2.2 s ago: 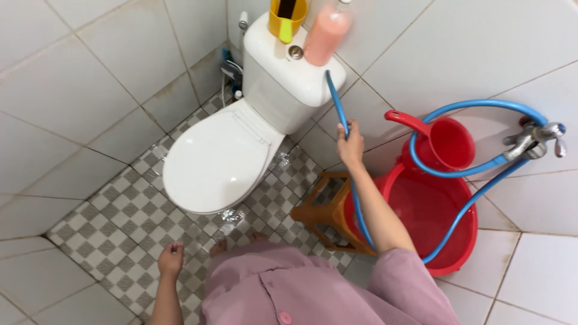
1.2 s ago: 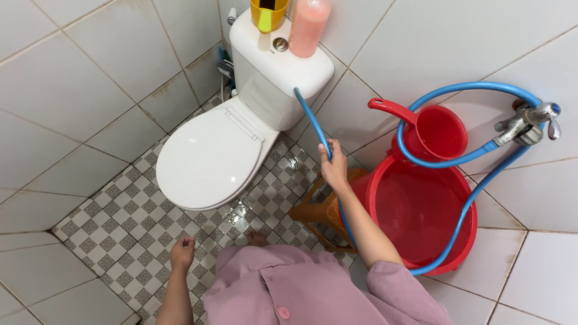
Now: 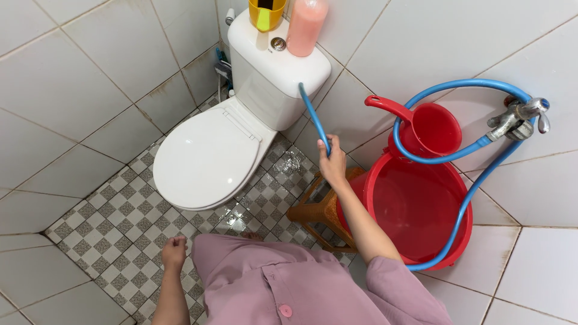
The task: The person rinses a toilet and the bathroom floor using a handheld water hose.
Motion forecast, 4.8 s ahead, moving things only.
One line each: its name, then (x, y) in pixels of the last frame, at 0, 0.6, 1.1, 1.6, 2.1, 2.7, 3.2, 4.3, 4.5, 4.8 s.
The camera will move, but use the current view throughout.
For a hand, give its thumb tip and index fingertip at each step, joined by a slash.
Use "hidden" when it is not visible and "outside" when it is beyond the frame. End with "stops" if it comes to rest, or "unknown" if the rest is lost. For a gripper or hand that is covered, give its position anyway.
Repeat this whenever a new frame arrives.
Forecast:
blue water hose: (463, 207) (461, 206) (457, 194) (446, 187) (442, 184) (441, 184) (447, 186) stops
left hand: (183, 234)/(187, 236) (191, 208)/(199, 210) (180, 217)/(192, 214) (176, 225)/(178, 221) (178, 224)/(173, 222) (337, 202)/(338, 178) (343, 219)/(349, 231) (345, 244)/(345, 219) (344, 253)/(348, 236) (332, 229)/(339, 225)
right hand: (320, 140)/(323, 139) (324, 121)/(328, 119) (293, 111)/(297, 108) (288, 92)/(291, 90) (287, 91)/(290, 88) (288, 101)/(291, 97) (300, 102)/(304, 98) (300, 111)/(304, 112) (295, 104)/(300, 105) (291, 94)/(296, 94)

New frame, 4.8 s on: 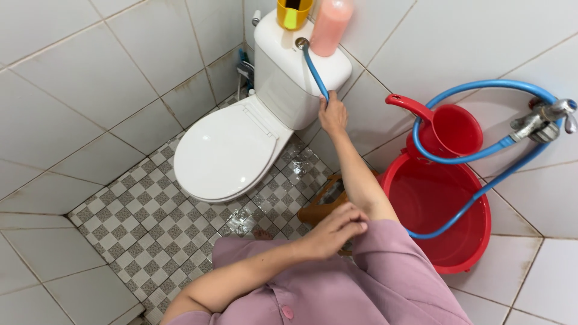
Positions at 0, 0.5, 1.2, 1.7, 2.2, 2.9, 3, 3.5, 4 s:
blue water hose: (477, 195) (474, 195) (476, 192) (463, 190) (456, 187) (464, 186) (465, 187) (467, 189) (476, 187)
left hand: (365, 225)/(370, 223) (360, 226)/(361, 212) (328, 189)/(328, 182) (261, 194)/(263, 188) (246, 194)/(253, 188) (251, 193)/(259, 190) (254, 193)/(261, 190) (252, 197)/(260, 195) (305, 148)/(306, 150)
right hand: (322, 96)/(326, 96) (315, 94)/(319, 95) (320, 84)/(324, 86) (292, 81)/(297, 80) (288, 62)/(295, 66) (313, 86)/(316, 89) (317, 86)/(319, 90) (311, 102)/(314, 104) (312, 116)/(314, 109)

